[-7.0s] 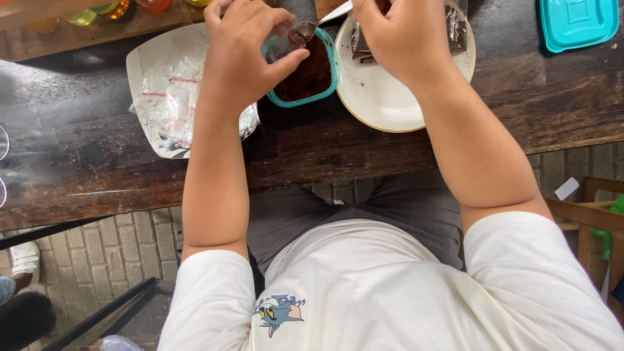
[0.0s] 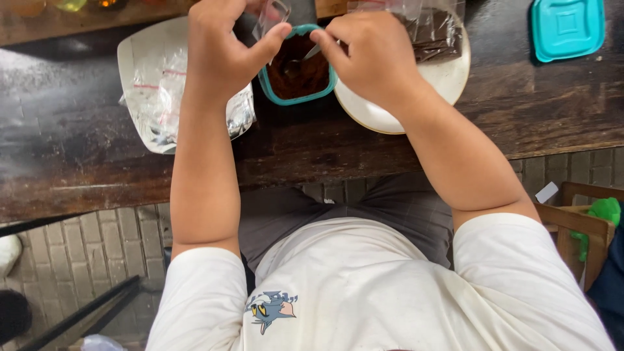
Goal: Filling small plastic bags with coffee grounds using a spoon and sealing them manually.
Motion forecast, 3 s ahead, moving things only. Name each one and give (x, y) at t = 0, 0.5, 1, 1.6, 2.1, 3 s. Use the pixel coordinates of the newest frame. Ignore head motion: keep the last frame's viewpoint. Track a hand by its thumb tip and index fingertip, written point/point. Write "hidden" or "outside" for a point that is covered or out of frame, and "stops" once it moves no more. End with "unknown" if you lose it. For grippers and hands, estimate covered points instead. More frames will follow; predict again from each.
metal spoon: (313, 52) (314, 46) (319, 41) (317, 48) (315, 51) outside
left hand: (284, 22)/(272, 18) (287, 21)/outside (290, 25)/outside (290, 25)/(281, 1) (286, 24)/(277, 2) (289, 36)/(278, 17)
right hand: (315, 32)/(348, 55) (319, 23)/(348, 52) (320, 27)/(343, 50) (321, 29)/(349, 53) (320, 26)/(350, 54) outside/(387, 23)

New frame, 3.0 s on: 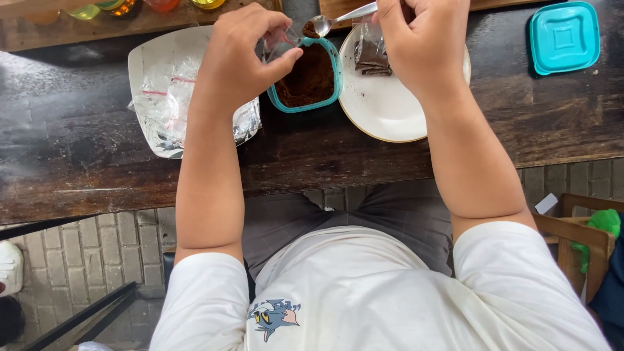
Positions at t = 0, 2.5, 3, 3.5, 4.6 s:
metal spoon: (346, 17) (335, 23) (322, 29) (326, 67) hidden
small clear zip bag: (278, 43) (281, 44) (279, 43) (284, 47) (307, 45)
left hand: (298, 49)/(288, 31) (301, 52)/(292, 36) (300, 46)/(289, 23) (285, 25)/(284, 21) (323, 47)/(315, 26)
right hand: outside/(392, 39) (374, 1)/(401, 48) (363, 25)/(373, 38) (339, 36)/(366, 64) (328, 42)/(328, 47)

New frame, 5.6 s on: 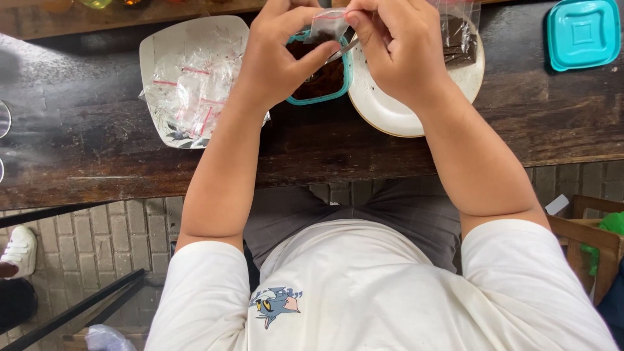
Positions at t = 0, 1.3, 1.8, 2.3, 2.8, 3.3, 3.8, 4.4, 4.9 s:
small clear zip bag: (328, 25) (326, 25) (326, 35) (328, 33) (325, 41) (333, 28) (334, 29) (329, 38) (327, 39)
left hand: (335, 39)/(330, 20) (334, 30)/(336, 31) (347, 39)/(341, 44) (346, 42)/(345, 33) (348, 41)/(345, 50) (342, 42)/(344, 26) (342, 41)/(344, 21) (347, 43)/(347, 36) (346, 43)/(348, 33)

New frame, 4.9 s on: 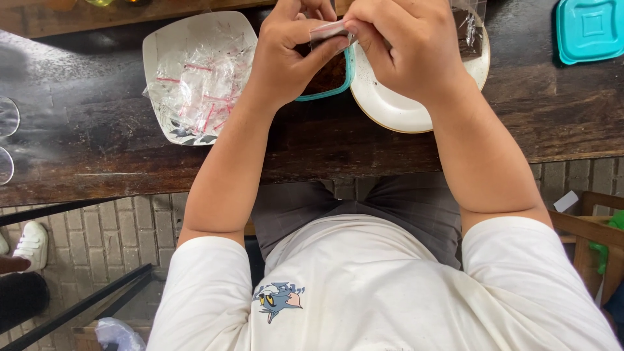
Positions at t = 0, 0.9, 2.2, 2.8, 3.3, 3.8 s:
small clear zip bag: (329, 33) (338, 24) (336, 13) (327, 16) (334, 29) (331, 37)
left hand: (348, 37)/(350, 27) (327, 18)/(329, 14) (323, 26)/(323, 5) (319, 11)/(328, 7) (320, 17)/(321, 18) (324, 19)/(323, 23)
right hand: (353, 14)/(354, 22) (362, 16)/(346, 9) (355, 12)/(355, 25) (370, 6)/(370, 23) (349, 16)/(354, 24) (345, 23)/(350, 33)

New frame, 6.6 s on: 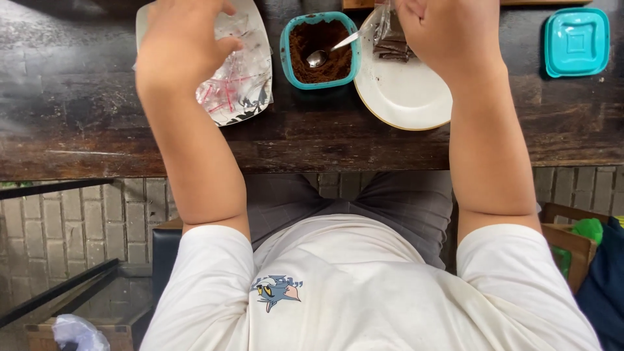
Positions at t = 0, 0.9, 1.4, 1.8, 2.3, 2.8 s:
small clear zip bag: hidden (222, 48) (271, 29) (325, 8) (356, 17) (356, 17)
left hand: (237, 42)/(230, 15) (226, 56)/(230, 47) unknown
right hand: outside/(445, 24) (389, 10)/(363, 6) (348, 38)/(353, 0) (364, 7)/(368, 11) (385, 8)/(376, 1) (368, 12)/(366, 4)

